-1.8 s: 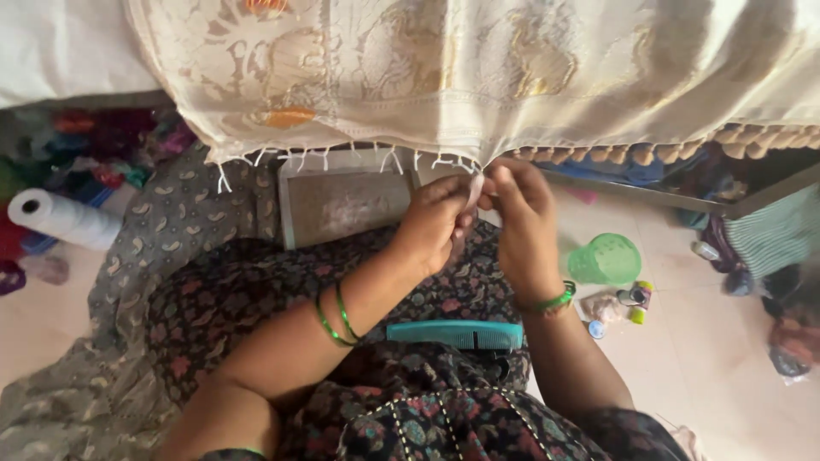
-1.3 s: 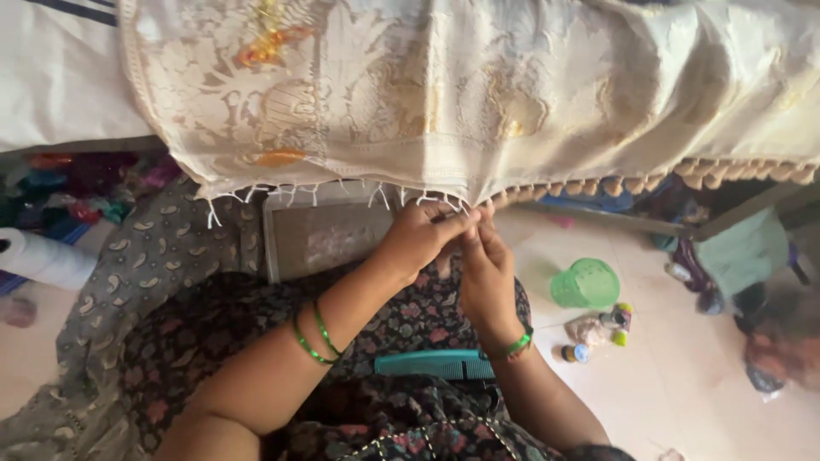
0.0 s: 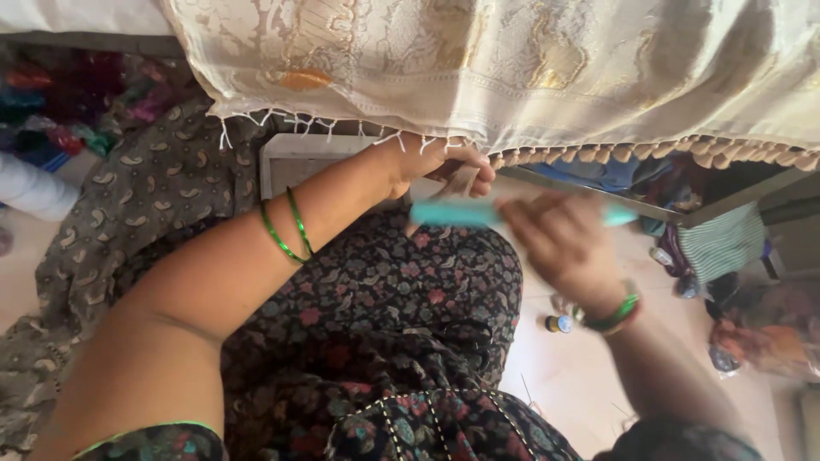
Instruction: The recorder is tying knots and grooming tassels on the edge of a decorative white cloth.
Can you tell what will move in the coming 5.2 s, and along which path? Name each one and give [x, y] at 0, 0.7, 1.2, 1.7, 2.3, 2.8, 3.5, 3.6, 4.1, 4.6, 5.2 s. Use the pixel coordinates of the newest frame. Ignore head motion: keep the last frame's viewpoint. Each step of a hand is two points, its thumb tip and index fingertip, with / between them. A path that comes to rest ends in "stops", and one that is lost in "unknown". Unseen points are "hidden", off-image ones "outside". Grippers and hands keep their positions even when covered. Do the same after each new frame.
teal plastic comb: [512, 214] [534, 187] [517, 213] [399, 309] stops
beige tassel thread bundle: [451, 192] [433, 207] [455, 183] [459, 190] [477, 189] [459, 197] [456, 192] [455, 195] [461, 195] [451, 217] [451, 213]
left hand: [482, 151]/[485, 168] [476, 151]/[479, 168] [477, 149]/[480, 161] [460, 181]/[466, 194] [481, 176]/[486, 183] [452, 204]/[446, 172] [472, 164]/[486, 173] [472, 168]/[481, 178] [456, 201]/[452, 191] [479, 174]/[487, 181] [482, 176]/[485, 184]
right hand: [521, 215]/[503, 201] [523, 203]/[497, 187] [514, 222]/[490, 208] [487, 183]/[488, 179] [471, 196]/[465, 195] [480, 160]/[463, 163] [473, 178]/[454, 185] [469, 187]/[453, 192] [475, 169]/[465, 180] [489, 183]/[470, 195] [524, 161]/[519, 155]

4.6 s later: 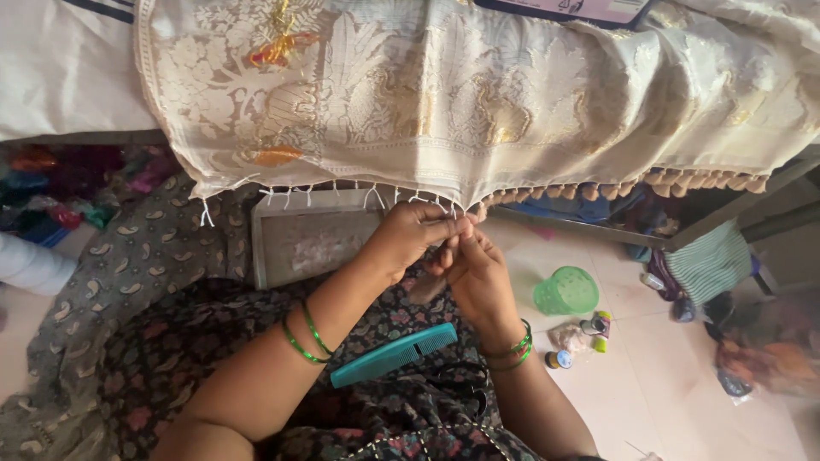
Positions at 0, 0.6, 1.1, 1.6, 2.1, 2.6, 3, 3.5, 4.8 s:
beige tassel thread bundle: [439, 262] [441, 258] hidden hidden hidden hidden [430, 253] [436, 246] [446, 249]
thin gold thread strand: hidden hidden hidden [341, 122] [374, 131] [337, 119] [455, 212] hidden [456, 252]
left hand: [463, 222]/[472, 227] [468, 222]/[472, 229] [469, 216]/[471, 217] [458, 214]/[461, 212] [467, 214]/[470, 217] [456, 216]/[459, 210] [457, 225]/[466, 216] [445, 206]/[457, 209] [462, 219]/[474, 224]
right hand: [473, 229]/[456, 241] [503, 208]/[499, 202] [361, 46]/[344, 79] [360, 92]/[352, 92] [388, 106]/[390, 86] [362, 88]/[356, 99] [464, 206]/[463, 204] [643, 258]/[644, 255] [455, 269]/[468, 248]

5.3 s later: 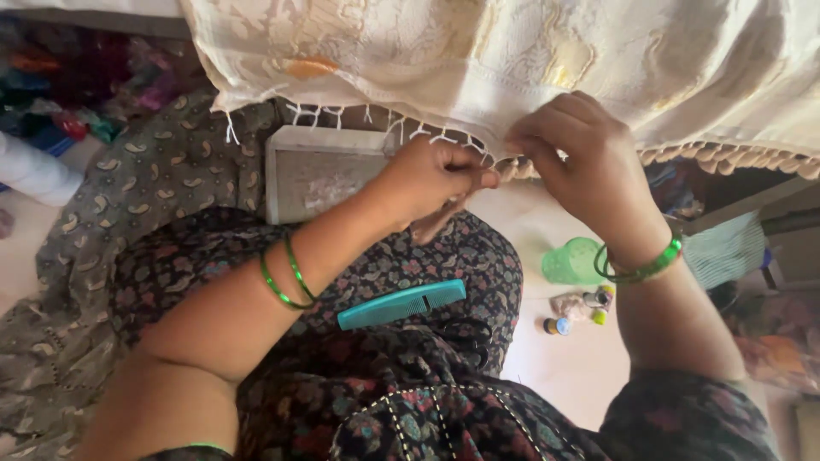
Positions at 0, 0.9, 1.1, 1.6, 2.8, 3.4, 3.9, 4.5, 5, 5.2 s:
beige tassel thread bundle: [445, 215] [455, 182] [448, 187] hidden hidden [470, 166] [450, 193] [453, 195] [466, 166] [469, 164]
thin gold thread strand: [501, 159] [478, 160] [484, 154] hidden hidden [479, 157] [474, 158] [468, 158] [471, 149] [475, 153]
left hand: [495, 183]/[484, 191] [472, 165]/[475, 161] [471, 161]/[477, 155] [472, 153]/[473, 148] [459, 139]/[466, 130] [473, 163]/[471, 157] [449, 130]/[451, 130] [463, 161]/[456, 157] [474, 168]/[468, 164] [475, 172]/[476, 165]
right hand: [522, 140]/[521, 135] [493, 144]/[497, 121] [503, 167]/[501, 153] [472, 115]/[467, 111] [471, 112]/[466, 106] [489, 158]/[486, 156] [487, 157]/[485, 161] [484, 157]/[484, 161] [478, 152]/[484, 155] [486, 163]/[492, 157]

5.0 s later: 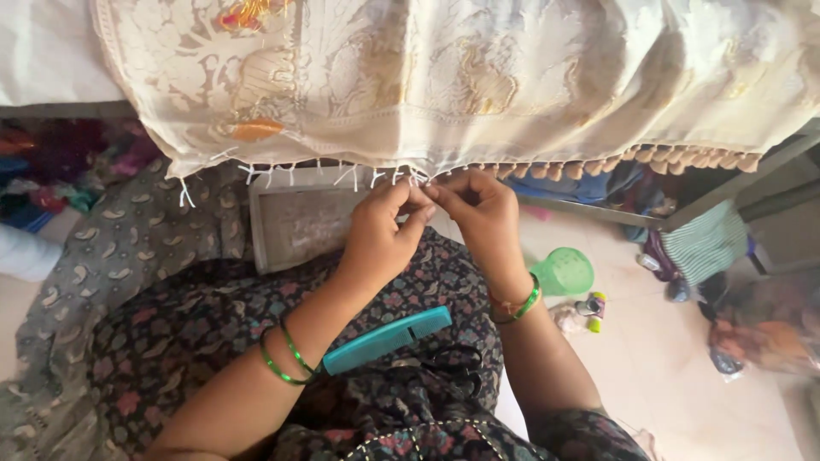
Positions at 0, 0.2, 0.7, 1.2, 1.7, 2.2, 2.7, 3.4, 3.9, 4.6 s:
beige tassel thread bundle: [423, 205] [426, 203] [418, 231] [423, 213] [424, 226] [427, 226] [413, 225] [425, 212] [404, 234] [410, 237]
thin gold thread strand: [425, 188] [430, 192] [441, 202] [436, 200] [434, 198] [432, 196] [430, 195] [441, 199] [433, 193] [442, 204]
left hand: [431, 207]/[424, 203] [433, 209]/[432, 202] [429, 210]/[427, 209] [432, 209]/[428, 205] [434, 229]/[431, 222] [430, 197]/[454, 173] [420, 187]/[413, 189] [438, 190]/[440, 187] [426, 192]/[421, 191] [433, 193]/[426, 192]
right hand: [434, 190]/[440, 192] [441, 200]/[446, 194] [446, 204]/[437, 186] [445, 208]/[440, 197] [451, 189]/[454, 183] [447, 211]/[449, 207] [454, 202]/[437, 197] [447, 205]/[446, 196] [442, 188]/[447, 162] [453, 199]/[449, 190]

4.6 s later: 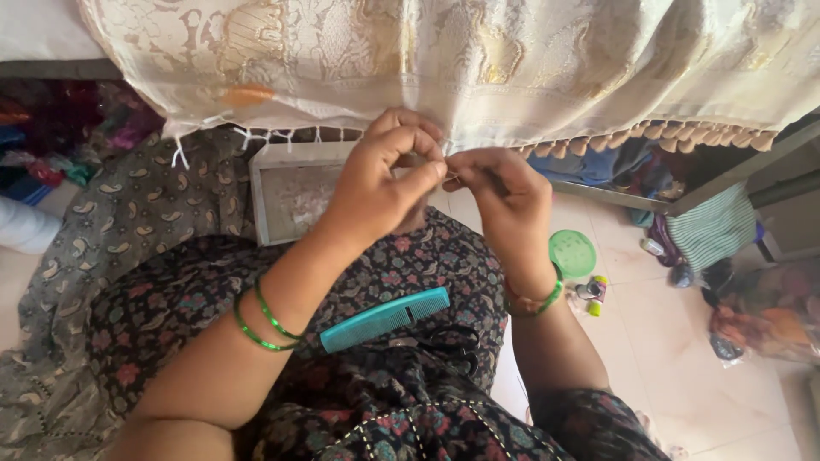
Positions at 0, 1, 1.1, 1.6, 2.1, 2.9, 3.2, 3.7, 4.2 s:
beige tassel thread bundle: [415, 211] [404, 210] [403, 210] [408, 215] [429, 197] [440, 184] [434, 187] [441, 170] [431, 190]
black-handled metal scissors: hidden hidden hidden hidden hidden hidden [436, 344] [464, 350] [512, 259]
thin gold thread strand: [450, 177] [431, 161] [431, 161] [440, 167] [444, 169] [439, 197] [415, 225] stops
left hand: [440, 165]/[433, 164] [417, 165]/[418, 162] [419, 165]/[420, 163] [433, 176]/[430, 167] [428, 149]/[419, 149] [434, 198]/[434, 193] [440, 186]/[438, 187] [449, 178]/[444, 182] [432, 140]/[427, 141]
right hand: [461, 173]/[458, 162] [443, 171]/[450, 161] [442, 171]/[449, 161] [443, 173]/[450, 163] [475, 175]/[486, 177] [445, 214]/[444, 209] [455, 316]/[446, 309] [506, 366]/[495, 349] [510, 316]/[508, 301]

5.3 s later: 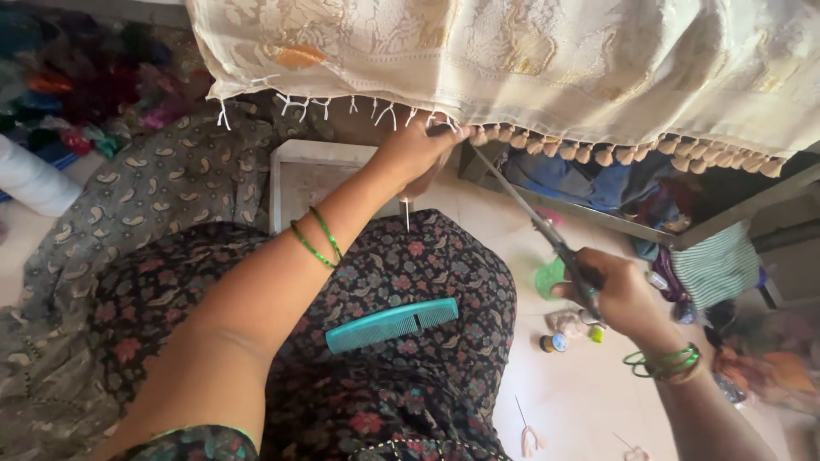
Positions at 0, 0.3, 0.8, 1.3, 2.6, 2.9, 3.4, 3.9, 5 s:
beige tassel thread bundle: [424, 178] [437, 185] [439, 177] [437, 164] [337, 199] [451, 181] [389, 240] hidden [656, 396]
black-handled metal scissors: [553, 238] [552, 224] [524, 189] [507, 185] [380, 326] stops
left hand: [463, 133]/[454, 119] [457, 153]/[465, 163] [448, 161]/[457, 172] [442, 159]/[449, 163] [264, 197]/[281, 198] [319, 191]/[310, 194] [388, 266]/[379, 264] [290, 233]/[285, 236] [392, 184]/[376, 188]
right hand: [555, 292]/[574, 280] [561, 283]/[584, 257] [545, 245]/[567, 217] [529, 243]/[557, 215] [425, 181]/[413, 172] [466, 179]/[470, 162] [434, 201]/[438, 197] [677, 295]/[682, 290] [781, 434]/[799, 439]

